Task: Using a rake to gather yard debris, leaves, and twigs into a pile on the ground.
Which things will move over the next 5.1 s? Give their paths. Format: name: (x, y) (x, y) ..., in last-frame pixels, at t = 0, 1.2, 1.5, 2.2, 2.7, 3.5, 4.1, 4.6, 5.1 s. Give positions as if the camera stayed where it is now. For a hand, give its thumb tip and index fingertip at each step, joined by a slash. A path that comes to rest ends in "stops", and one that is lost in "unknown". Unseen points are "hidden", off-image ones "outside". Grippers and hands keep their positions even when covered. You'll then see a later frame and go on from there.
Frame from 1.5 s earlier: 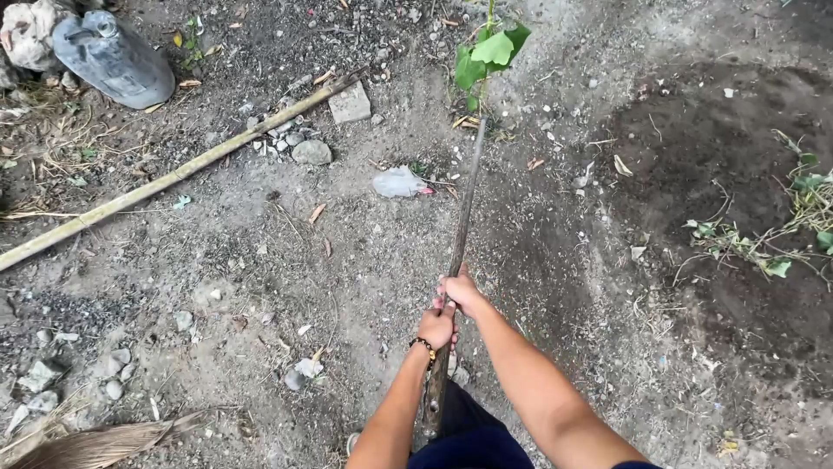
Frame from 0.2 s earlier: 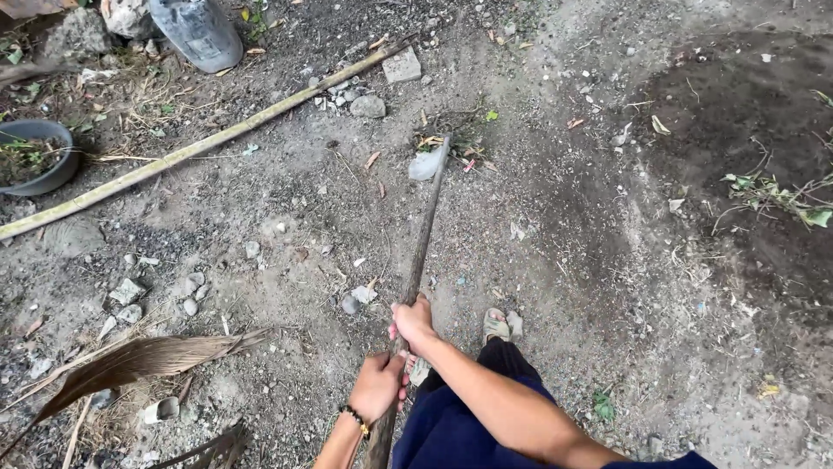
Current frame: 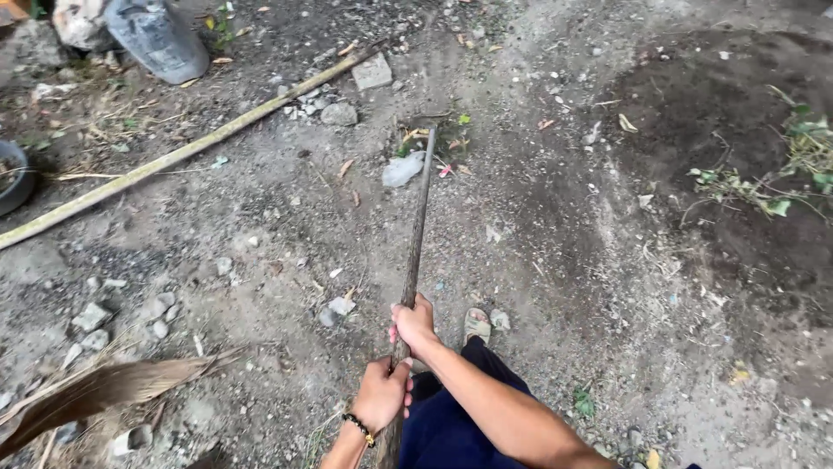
wooden-handled rake: (414, 261) (529, 172) (474, 194) (343, 278) (348, 311) (391, 242) (387, 306) (369, 304) (383, 266)
bunch of dry leaves and twigs: (419, 137) (560, 74) (511, 94) (339, 161) (327, 186) (360, 108) (354, 185) (322, 192) (333, 162)
left hand: (411, 360)/(408, 377) (515, 221)/(520, 231) (456, 249)/(459, 262) (332, 353)/(343, 370) (340, 327)/(354, 347) (411, 274)/(406, 276) (407, 333)/(410, 338) (367, 350)/(374, 352) (411, 315)/(419, 318)
right hand: (396, 310)/(401, 307) (509, 195)/(508, 197) (449, 222)/(449, 223) (331, 325)/(336, 319) (332, 383)/(339, 367) (389, 317)/(400, 291) (394, 360)/(399, 347) (376, 349)/(387, 338) (396, 343)/(388, 345)

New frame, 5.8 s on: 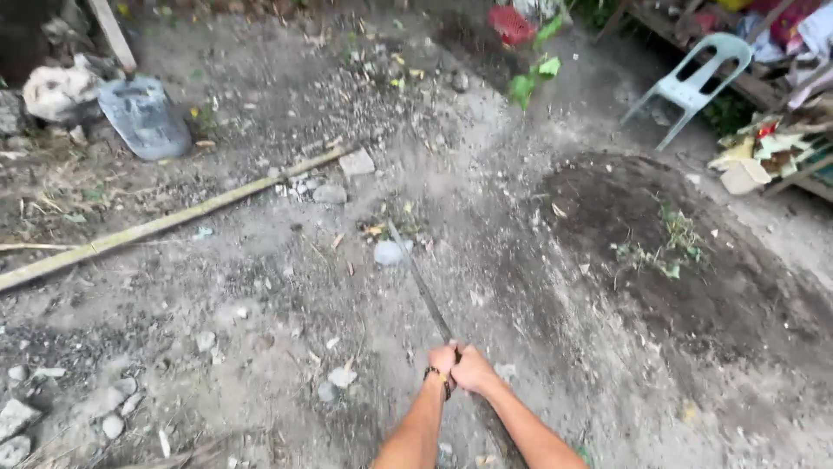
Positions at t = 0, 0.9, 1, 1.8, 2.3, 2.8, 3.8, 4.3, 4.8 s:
wooden-handled rake: (435, 313) (434, 384) (439, 394) outside outside (407, 447) outside outside outside
crumpled white plastic bag: (392, 251) (392, 251) (392, 251) (450, 449) (414, 354) (414, 354) (414, 354) outside (427, 361)
bunch of dry leaves and twigs: (384, 231) (396, 274) (399, 281) (435, 425) (400, 333) (354, 319) (391, 468) outside outside
left hand: (458, 348)/(457, 357) (454, 431)/(450, 441) (458, 441)/(455, 452) outside outside outside outside outside outside
right hand: (460, 369)/(448, 359) outside/(451, 451) outside/(457, 466) outside outside outside outside outside outside

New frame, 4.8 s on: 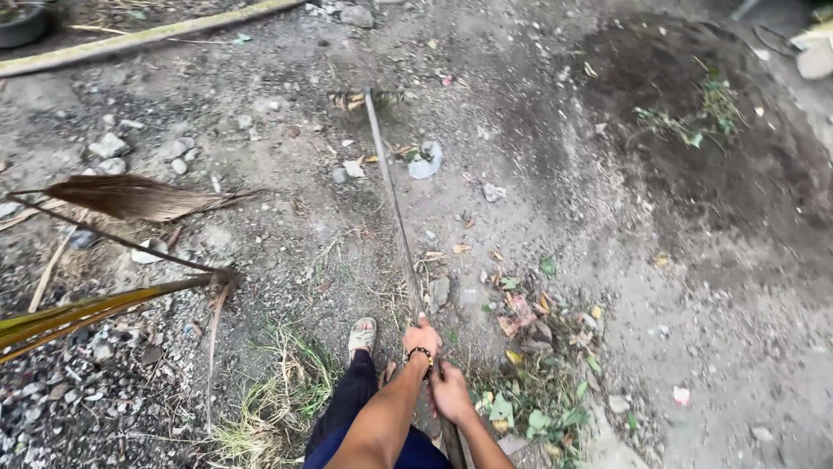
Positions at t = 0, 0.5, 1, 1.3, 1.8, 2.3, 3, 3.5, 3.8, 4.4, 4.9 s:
wooden-handled rake: (405, 248) (324, 174) (343, 199) (369, 231) (432, 321) (458, 373) (358, 278) (328, 287) (345, 326) outside outside
bunch of dry leaves and twigs: (358, 100) (236, 28) (261, 87) (283, 116) (368, 201) (409, 244) (316, 217) (238, 194) (247, 225) (337, 396) outside
left hand: (420, 313)/(434, 340) (364, 219)/(354, 228) (386, 263)/(388, 270) (419, 288)/(416, 299) (481, 392)/(477, 401) (495, 439)/(491, 453) (391, 321)/(388, 324) (355, 310)/(350, 315) (368, 343)/(361, 346) outside/(438, 467) outside
right hand: (434, 372)/(427, 373) (362, 246)/(358, 255) (387, 269)/(387, 281) (424, 312)/(422, 321) (488, 428)/(484, 439) outside (410, 394)/(411, 393) (348, 331)/(349, 336) (364, 363)/(365, 374) outside outside

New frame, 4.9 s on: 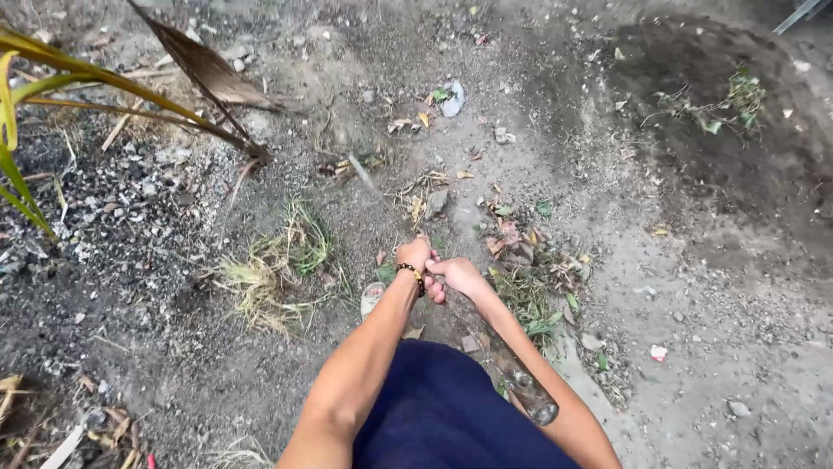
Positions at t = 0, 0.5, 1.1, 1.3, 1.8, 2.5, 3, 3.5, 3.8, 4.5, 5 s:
wooden-handled rake: (404, 234) (459, 173) (481, 64) (479, 77) (479, 107) (442, 218) (461, 245) (477, 208) (467, 137) (433, 162) (446, 252)
crumpled white plastic bag: (453, 99) (453, 99) (453, 99) (465, 9) (467, 33) (447, 134) (433, 172) (415, 161) (415, 161) (415, 161) (419, 170)
bunch of dry leaves and twigs: (345, 165) (411, 72) outside outside (466, 15) (426, 124) (416, 173) (428, 114) (419, 45) (406, 69) (402, 158)
left hand: (433, 237)/(437, 252) (485, 197)/(494, 211) (492, 78)/(481, 101) (488, 97)/(481, 112) (477, 127)/(475, 139) (448, 234)/(442, 253) (490, 269)/(484, 276) (512, 225)/(511, 234) (499, 156)/(503, 171) (454, 175)/(454, 190) (466, 266)/(472, 278)
right hand: (425, 265)/(428, 273) (484, 222)/(483, 232) (481, 89)/(480, 98) (477, 110)/(474, 116) (485, 129)/(478, 139) (447, 257)/(443, 270) (482, 282)/(478, 299) (499, 255)/(497, 277) (488, 190)/(482, 203) (441, 198)/(439, 210) (464, 295)/(462, 306)

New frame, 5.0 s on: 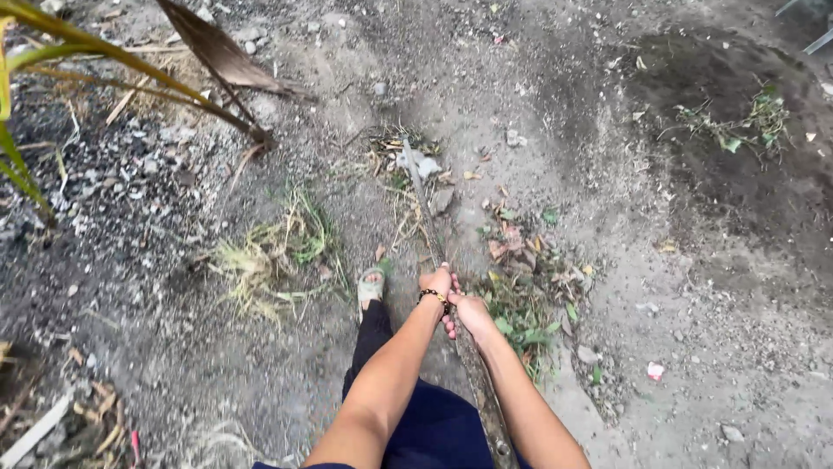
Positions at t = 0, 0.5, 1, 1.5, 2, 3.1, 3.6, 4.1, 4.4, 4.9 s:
wooden-handled rake: (433, 248) (443, 340) (413, 355) (326, 236) (286, 263) (314, 429) (362, 458) (437, 345) (480, 235) (481, 226)
crumpled white plastic bag: (418, 163) (416, 203) (389, 195) stops
bunch of dry leaves and twigs: (394, 147) (387, 240) (339, 253) (237, 107) (232, 147) (256, 331) (299, 331) (410, 176) (482, 85) (488, 113)
left hand: (453, 264)/(458, 277) (464, 360)/(475, 369) (448, 376)/(457, 389) (362, 247)/(369, 256) (295, 286)/(309, 296) (346, 452)/(356, 467) outside (451, 365)/(454, 375) (487, 280)/(486, 290) (481, 265)/(469, 268)
right hand: (448, 293)/(446, 304) (471, 406)/(469, 420) (452, 441)/(455, 463) (341, 285)/(342, 301) (292, 301)/(294, 316) outside outside (450, 433)/(439, 444) (485, 316)/(474, 324) (480, 282)/(473, 288)

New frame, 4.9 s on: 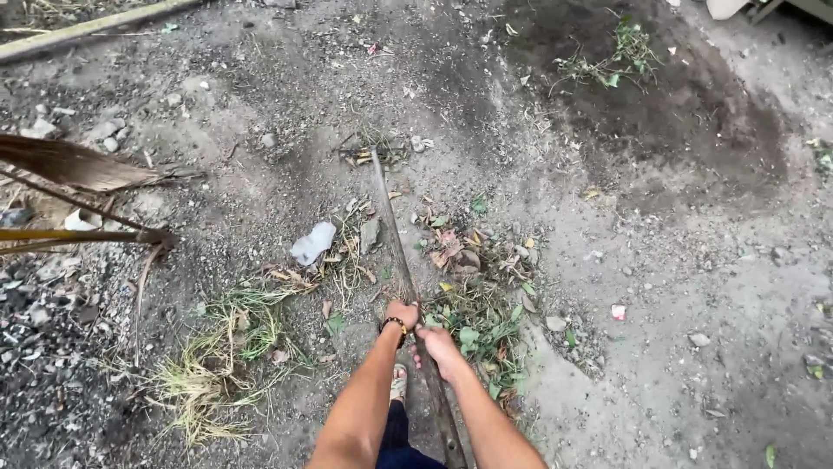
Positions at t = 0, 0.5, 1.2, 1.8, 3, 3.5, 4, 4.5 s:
wooden-handled rake: (402, 267) (405, 296) (438, 418) (462, 436) (485, 319) (502, 370) (495, 452) outside
bunch of dry leaves and twigs: (367, 156) (368, 188) (414, 302) (443, 326) (478, 221) (482, 272) (478, 353) (490, 385)
left hand: (417, 303)/(409, 307) (422, 336)/(423, 344) (470, 447)/(455, 449) outside (499, 357)/(486, 370) (515, 398)/(500, 404) outside outside
right hand: (418, 328)/(414, 335) (423, 340)/(416, 352) outside outside (487, 385)/(477, 395) (513, 440)/(504, 445) outside outside

